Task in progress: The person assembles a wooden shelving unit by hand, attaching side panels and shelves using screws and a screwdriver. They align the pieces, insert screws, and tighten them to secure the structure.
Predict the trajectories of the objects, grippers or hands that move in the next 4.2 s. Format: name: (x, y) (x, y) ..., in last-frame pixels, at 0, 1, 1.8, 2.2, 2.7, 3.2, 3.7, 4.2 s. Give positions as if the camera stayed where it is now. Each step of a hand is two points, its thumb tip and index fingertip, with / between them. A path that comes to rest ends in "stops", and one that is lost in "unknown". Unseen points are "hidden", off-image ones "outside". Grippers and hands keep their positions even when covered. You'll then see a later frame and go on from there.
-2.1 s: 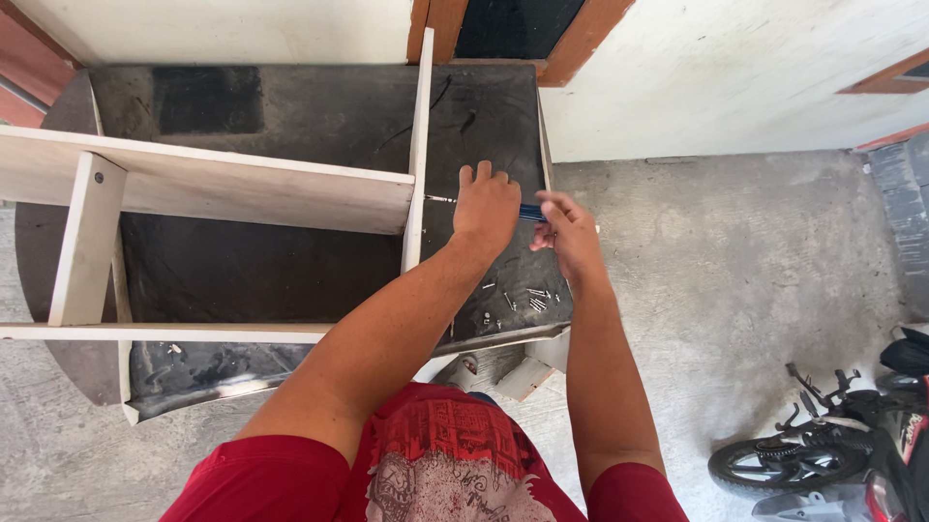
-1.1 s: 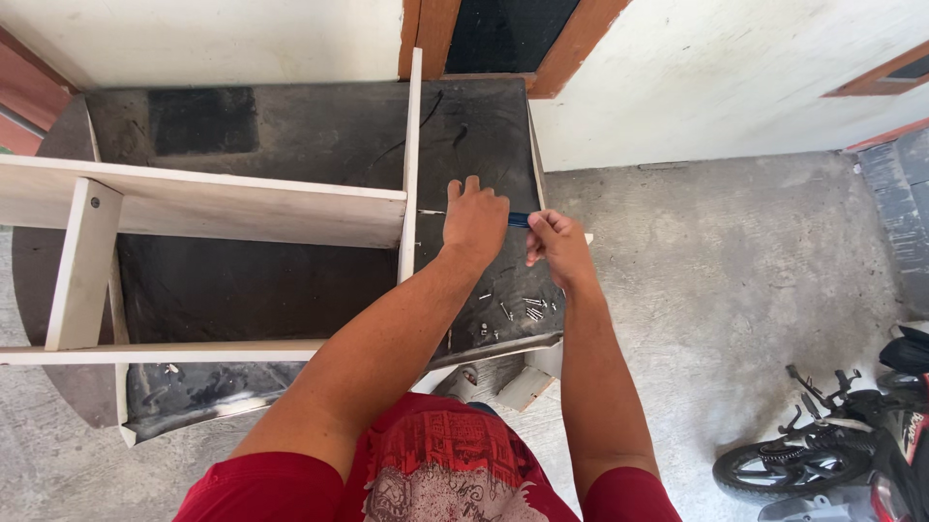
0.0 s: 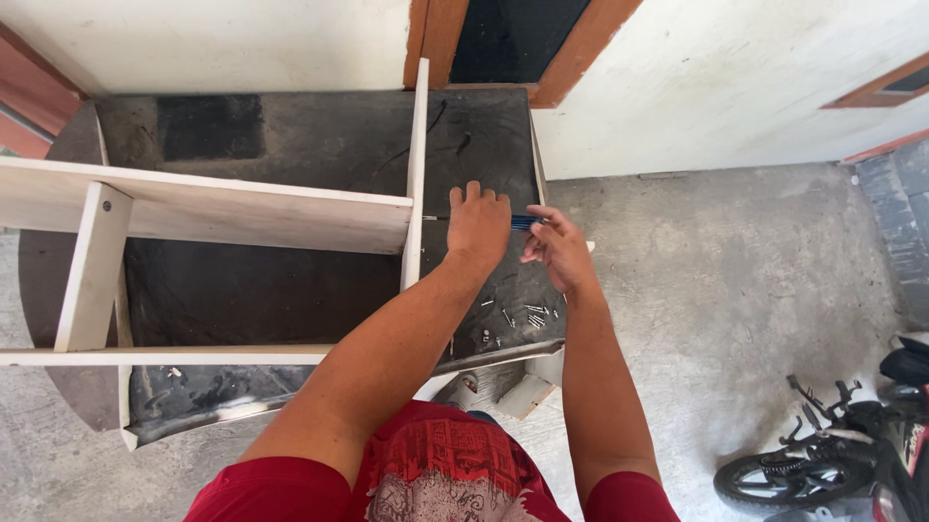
blue-handled screwdriver: (514, 222) (514, 213) (514, 224) (478, 248) (466, 261) (465, 260) (464, 254) (464, 264)
small silver screw: (420, 247) (420, 247) (420, 247) (420, 247) (420, 247) (407, 232) stops
left hand: (496, 221)/(494, 210) (497, 223)/(492, 223) (505, 224)/(499, 209) (369, 192)/(342, 143) (396, 200)/(340, 155) (405, 193)/(362, 168) stops
right hand: (535, 219)/(529, 226) (538, 211)/(530, 219) (525, 210)/(517, 231) (504, 251)/(499, 243) (489, 267)/(487, 260) (487, 265)/(485, 258) (491, 246)/(486, 255) (495, 256)/(483, 260)

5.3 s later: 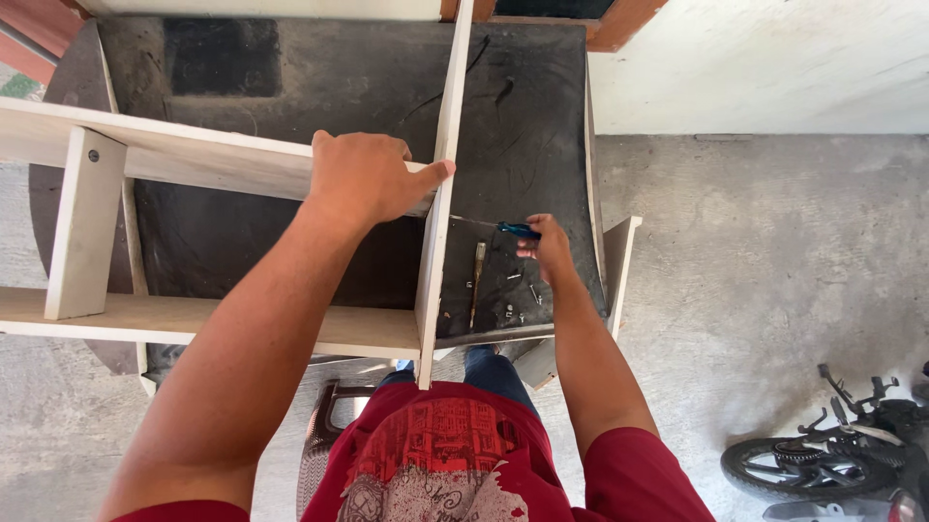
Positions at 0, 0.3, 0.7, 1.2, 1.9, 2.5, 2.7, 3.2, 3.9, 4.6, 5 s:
left hand: (446, 170)/(402, 164) (442, 169)/(408, 151) (429, 243)/(415, 181) (460, 174)/(427, 109) (466, 163)/(429, 133) (467, 169)/(428, 141) (464, 174)/(433, 116) (465, 178)/(444, 101) (348, 190)/(300, 146) (344, 188)/(292, 154) (344, 188)/(295, 159)
right hand: (533, 221)/(525, 222) (536, 213)/(526, 220) (534, 216)/(528, 237) (535, 219)/(526, 226) (535, 217)/(523, 227) (529, 223)/(521, 233) (529, 230)/(520, 235) (526, 225)/(522, 242) (532, 223)/(524, 232) (531, 219)/(521, 221) (533, 219)/(523, 229)

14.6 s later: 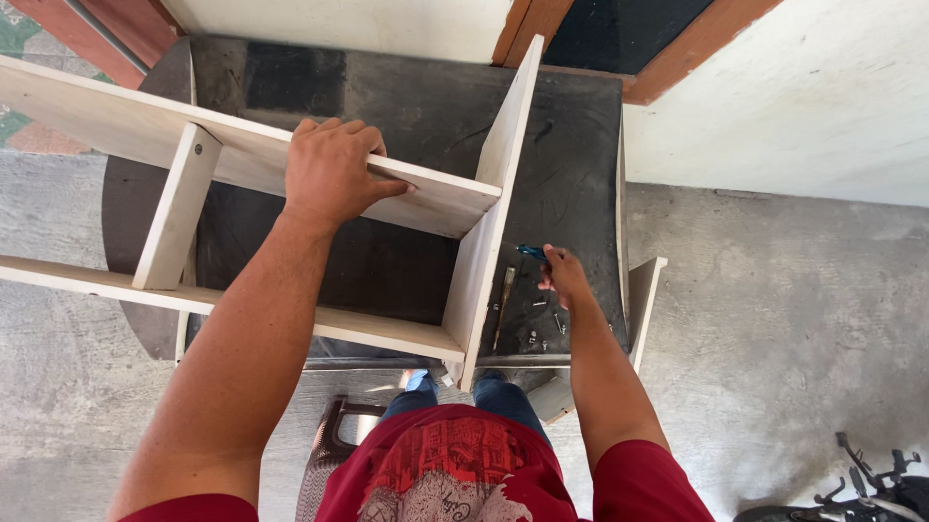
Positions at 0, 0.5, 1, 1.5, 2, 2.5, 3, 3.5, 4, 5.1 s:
blue-handled screwdriver: (524, 249) (529, 247) (569, 272) (611, 363) (594, 456) (557, 446) (582, 422) (584, 410) outside outside
large stained white board: (552, 399) (552, 399) (552, 399) (552, 399) (552, 399) (552, 399) (552, 399) (575, 409) (611, 499) outside
left hand: (411, 194)/(370, 168) (414, 191)/(375, 164) (495, 261)/(484, 208) (536, 394)/(525, 344) (515, 470)/(501, 424) (523, 462)/(518, 422) (507, 435)/(503, 403) (498, 423)/(496, 398) (497, 456)/(497, 425) (394, 300)/(420, 276)
right hand: (549, 247)/(544, 255) (556, 240)/(553, 255) (610, 265)/(597, 268) (643, 325)/(623, 334) (595, 413)/(591, 424) (556, 422)/(553, 429) (574, 419)/(582, 428) (576, 407)/(582, 416) (636, 507)/outside outside

